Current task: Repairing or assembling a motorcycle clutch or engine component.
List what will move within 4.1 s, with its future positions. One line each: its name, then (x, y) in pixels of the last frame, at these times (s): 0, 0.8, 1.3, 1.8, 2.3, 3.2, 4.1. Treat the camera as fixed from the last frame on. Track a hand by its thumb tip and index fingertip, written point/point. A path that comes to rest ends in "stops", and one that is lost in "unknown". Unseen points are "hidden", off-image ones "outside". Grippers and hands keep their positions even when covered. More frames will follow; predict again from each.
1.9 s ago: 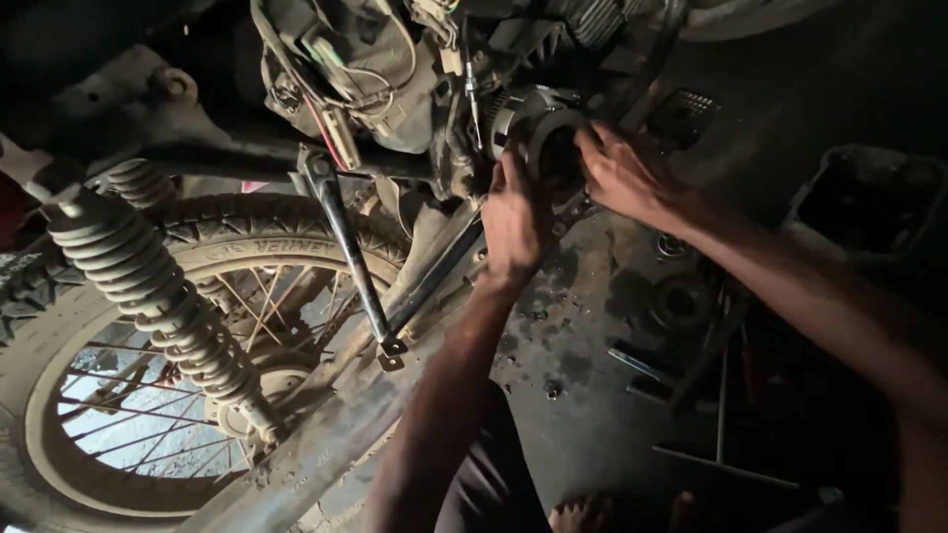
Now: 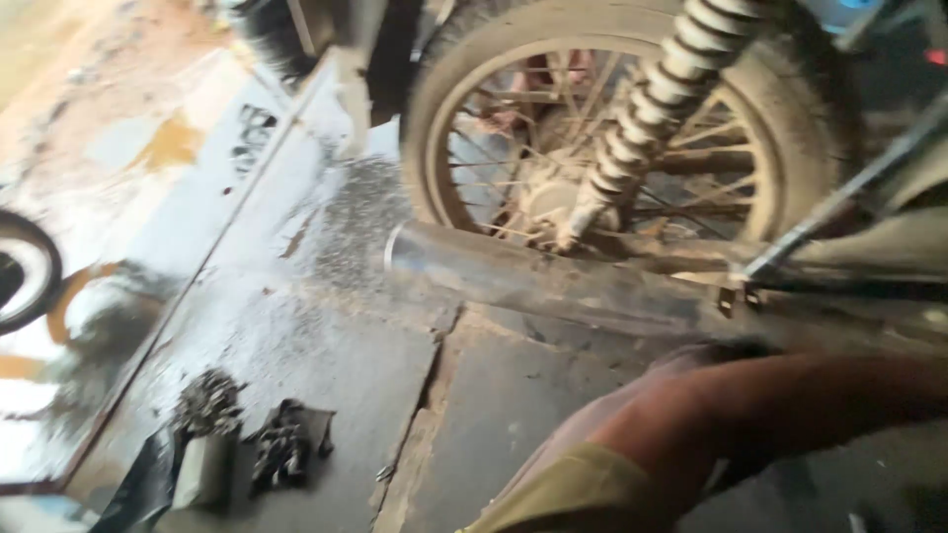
right hand: (857, 171)/(861, 143) outside outside outside outside outside outside

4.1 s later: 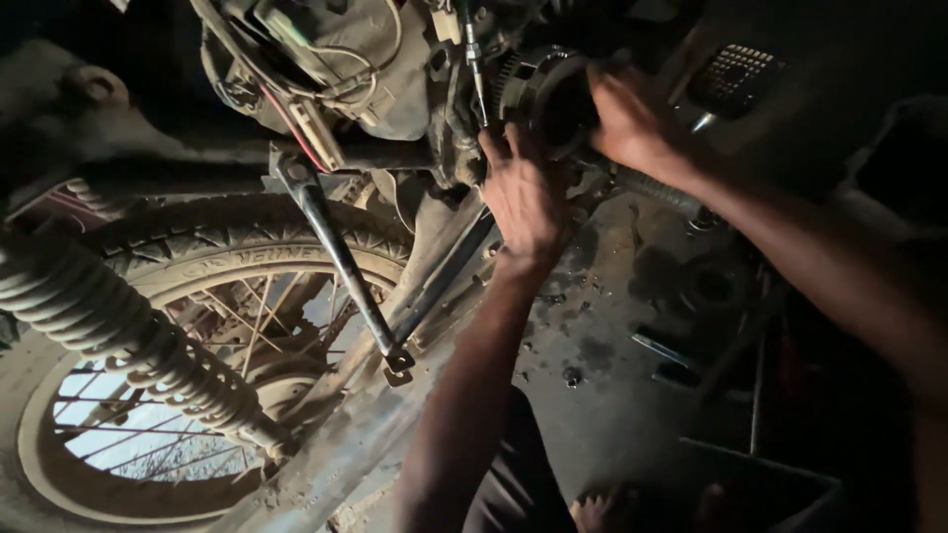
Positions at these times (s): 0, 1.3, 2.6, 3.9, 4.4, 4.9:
left hand: (546, 165)/(508, 120) (533, 151)/(506, 109) (527, 127)/(518, 139) (526, 118)/(509, 136) (529, 113)/(509, 134) (531, 117)/(511, 123)
right hand: (598, 128)/(589, 73) (598, 122)/(583, 89) (593, 122)/(583, 117) (576, 126)/(577, 93) (574, 122)/(576, 90) (574, 126)/(578, 107)

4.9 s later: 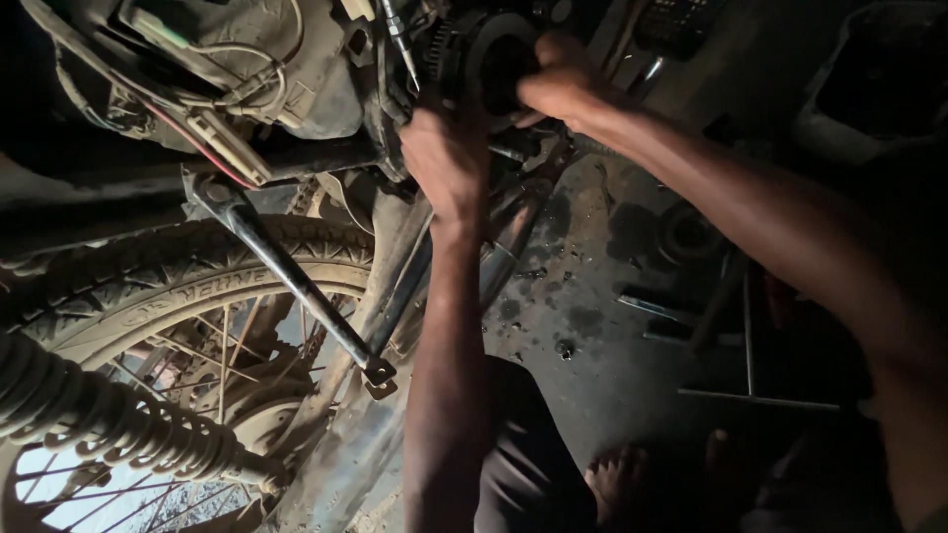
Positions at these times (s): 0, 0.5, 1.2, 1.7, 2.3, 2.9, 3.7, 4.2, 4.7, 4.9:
left hand: (472, 88)/(453, 99) (478, 84)/(466, 11) (481, 108)/(459, 34) (475, 107)/(448, 44) (459, 84)/(448, 38) (477, 95)/(468, 60) (475, 103)/(456, 62) (451, 111)/(423, 65) (442, 103)/(408, 68) (429, 86)/(384, 77)
right hand: (525, 90)/(526, 69) (508, 87)/(504, 73) (513, 91)/(513, 83) (522, 94)/(527, 67) (514, 102)/(516, 79) (514, 113)/(516, 85) (507, 108)/(510, 92) (514, 88)/(513, 73) (527, 114)/(508, 63) (525, 103)/(504, 62)

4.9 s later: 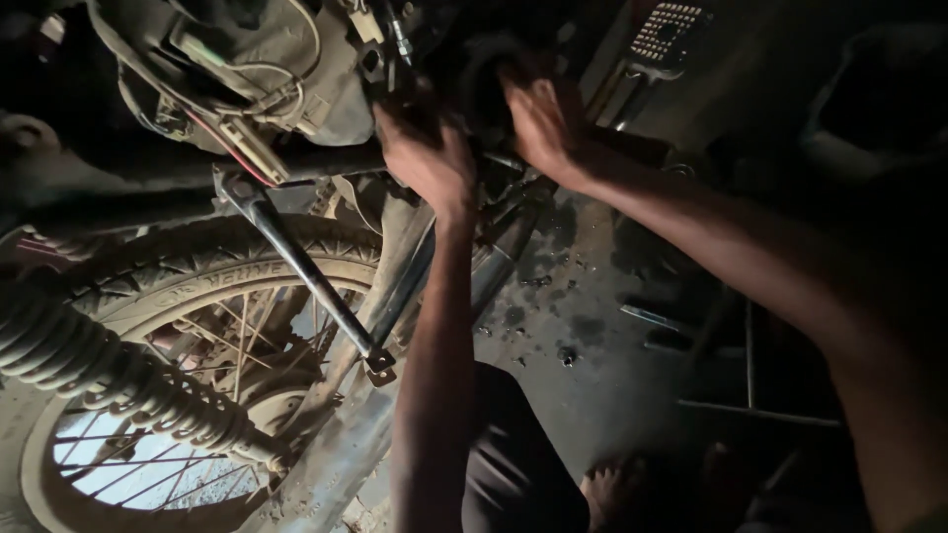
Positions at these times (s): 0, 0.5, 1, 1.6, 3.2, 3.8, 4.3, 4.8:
round clutch plate and hub assembly: (493, 84) (492, 83) (485, 90) (515, 95) hidden hidden hidden hidden
small metal lock washer: (567, 355) (567, 355) (567, 355) (567, 355) (567, 355) (562, 360) (545, 356) (536, 352)
left hand: (432, 97)/(393, 89) (421, 101)/(386, 94) (413, 105)/(395, 100) (428, 117)/(364, 101) (417, 124)/(371, 114) (413, 147)/(386, 148) (441, 132)/(416, 139) (417, 136)/(361, 130)
right hand: (529, 116)/(508, 78) (528, 109)/(527, 69) (521, 118)/(511, 66) (543, 105)/(544, 99) unknown

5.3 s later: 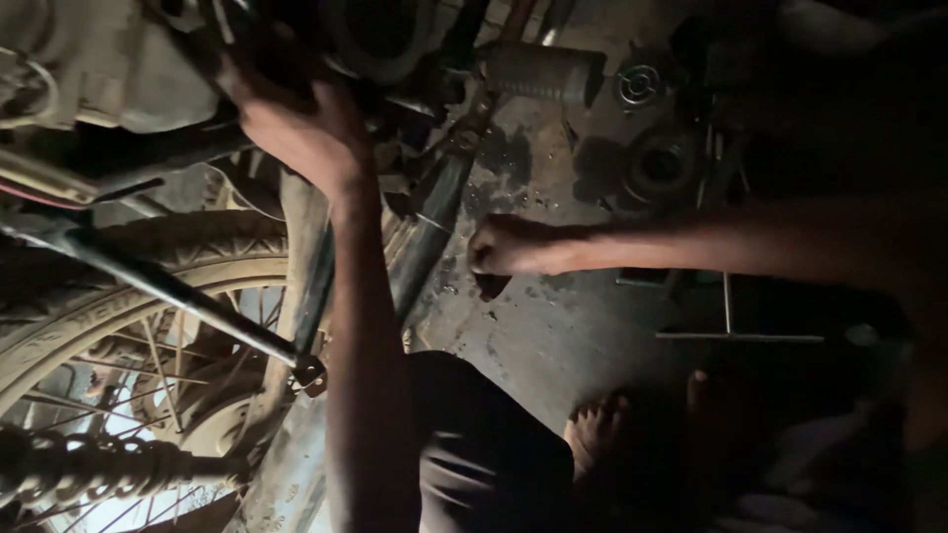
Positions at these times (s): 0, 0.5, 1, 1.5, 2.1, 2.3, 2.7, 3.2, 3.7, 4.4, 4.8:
small metal lock washer: (477, 266) (419, 110) outside hidden hidden hidden hidden hidden hidden hidden hidden
metal clutch nut: hidden hidden hidden hidden hidden hidden hidden hidden hidden (571, 280) (450, 244)
left hand: (289, 42)/(260, 27) (328, 80)/(233, 37) (344, 69)/(262, 39) (333, 70)/(230, 47) (332, 65)/(233, 45) (333, 62)/(234, 44) (344, 69)/(236, 41) (358, 89)/(273, 74) (499, 145)/(448, 133) (449, 107)/(399, 109) (361, 72)/(317, 85)
right hand: (470, 269)/(474, 277) (425, 122)/(421, 89) outside (438, 14)/outside (440, 16)/(400, 3) (443, 18)/outside (433, 24)/outside (496, 204)/(475, 181) (654, 319)/(636, 306) (593, 295)/(584, 287) (464, 265)/(452, 243)

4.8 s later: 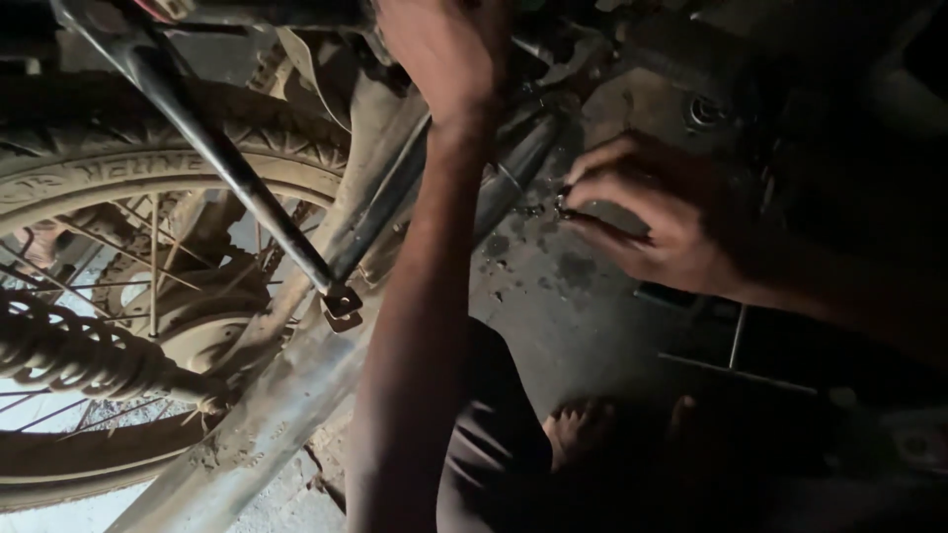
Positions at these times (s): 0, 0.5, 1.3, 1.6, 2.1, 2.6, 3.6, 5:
right hand: (568, 229)/(572, 200) (567, 229)/(550, 169) outside outside outside outside outside outside

